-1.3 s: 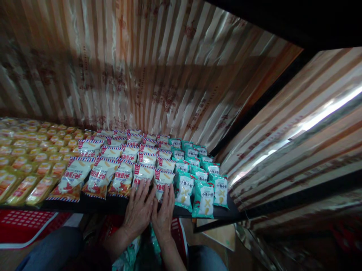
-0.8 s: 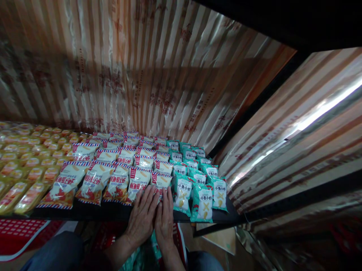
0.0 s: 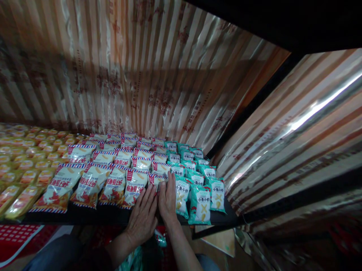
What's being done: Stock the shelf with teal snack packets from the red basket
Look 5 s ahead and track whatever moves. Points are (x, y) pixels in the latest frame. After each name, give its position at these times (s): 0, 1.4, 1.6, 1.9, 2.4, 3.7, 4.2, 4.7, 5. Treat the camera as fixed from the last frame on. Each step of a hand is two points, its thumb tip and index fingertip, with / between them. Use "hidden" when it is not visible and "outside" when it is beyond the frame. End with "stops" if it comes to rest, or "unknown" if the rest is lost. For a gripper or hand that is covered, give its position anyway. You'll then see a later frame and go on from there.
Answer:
left hand: (157, 213)/(160, 193) (161, 198)/(164, 180) (160, 194)/(163, 176) (158, 192)/(161, 175) (157, 191)/(161, 175) (159, 175)/(158, 162) stops
right hand: (164, 183)/(169, 173) (165, 164)/(163, 157) (164, 159)/(163, 154) (163, 157)/(162, 154) (162, 157)/(160, 154) (166, 151)/(164, 147) stops

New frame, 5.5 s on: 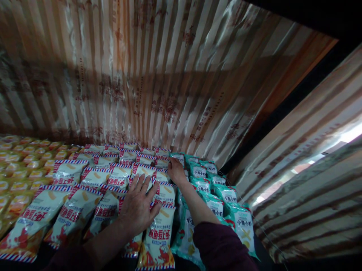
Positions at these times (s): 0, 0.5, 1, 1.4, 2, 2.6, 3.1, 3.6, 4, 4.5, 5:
left hand: (160, 203)/(159, 183) (160, 203)/(159, 183) (161, 203)/(159, 183) (162, 203)/(159, 183) (158, 204)/(159, 183) (160, 204)/(158, 182) (161, 204)/(158, 182) (135, 186)/(133, 171) (128, 203)/(128, 182) (133, 231)/(137, 207) (110, 241)/(114, 215)
right hand: (171, 164)/(168, 159) (171, 164)/(168, 159) (167, 163)/(163, 159) (156, 158)/(152, 156) (152, 156)/(149, 156) (150, 154)/(149, 157) (147, 151)/(146, 152) (133, 150)/(131, 147) (158, 179)/(161, 163) (147, 226)/(155, 205) (122, 243)/(122, 220)

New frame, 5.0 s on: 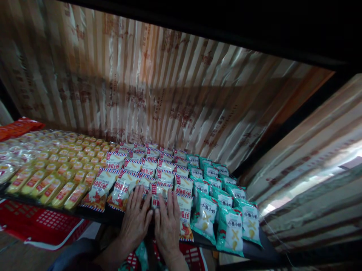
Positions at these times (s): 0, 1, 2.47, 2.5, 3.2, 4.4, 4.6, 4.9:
left hand: (148, 210)/(152, 193) (142, 212)/(145, 196) (133, 187)/(137, 176) (132, 186)/(137, 176) (135, 182)/(135, 172) (136, 183)/(135, 170) (141, 188)/(141, 175) (154, 206)/(160, 193)
right hand: (158, 211)/(159, 195) (150, 206)/(155, 191) (149, 204)/(154, 190) (149, 204)/(154, 190) (149, 204)/(155, 190) (149, 205)/(155, 190) (150, 205)/(155, 191) (157, 213)/(165, 200)

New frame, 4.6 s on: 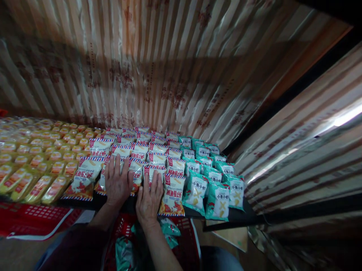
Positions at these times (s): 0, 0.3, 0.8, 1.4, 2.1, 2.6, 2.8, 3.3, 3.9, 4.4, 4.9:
left hand: (132, 172)/(130, 158) (146, 188)/(151, 175) (161, 197)/(166, 184) (165, 199)/(170, 188) (169, 198)/(174, 187) (168, 201)/(173, 189) (167, 200)/(172, 189) (166, 201)/(170, 190) (159, 201)/(166, 189) (157, 197)/(162, 183) (155, 196)/(161, 182)
right hand: (142, 187)/(147, 173) (149, 194)/(157, 181) (166, 203)/(173, 188) (168, 201)/(178, 189) (170, 196)/(180, 185) stops

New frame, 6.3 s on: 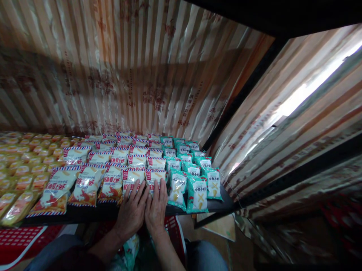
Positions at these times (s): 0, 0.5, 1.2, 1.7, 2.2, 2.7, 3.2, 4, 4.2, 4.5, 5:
left hand: (147, 203)/(150, 189) (150, 205)/(153, 189) (153, 207)/(157, 193) (168, 217)/(175, 201) (186, 207)/(189, 194) (181, 201)/(187, 186) (184, 201)/(183, 187) unknown
right hand: (151, 196)/(157, 182) (151, 198)/(157, 184) (168, 203)/(176, 190) (172, 203)/(180, 190) (173, 202)/(173, 188) (176, 199)/(181, 186) (173, 198)/(174, 184) (171, 196)/(172, 183) (175, 202)/(180, 188) (195, 203)/(203, 191) (190, 197)/(204, 188)

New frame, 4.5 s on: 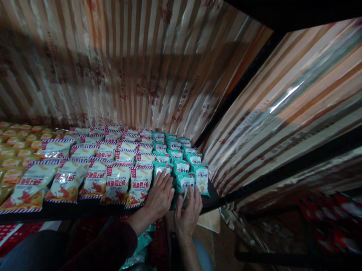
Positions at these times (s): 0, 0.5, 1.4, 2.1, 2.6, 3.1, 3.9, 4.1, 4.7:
left hand: (173, 190)/(174, 179) (170, 200)/(175, 186) (178, 201)/(180, 187) (152, 202)/(155, 187) (145, 196)/(151, 183) (152, 199)/(156, 185) (177, 198)/(181, 184) stops
right hand: (181, 198)/(190, 187) (177, 192)/(191, 184) (181, 190)/(190, 180) (178, 188)/(190, 180) (178, 188)/(194, 181) (177, 187)/(192, 180) (180, 189)/(195, 181) (179, 187)/(196, 181) (180, 186)/(195, 180)

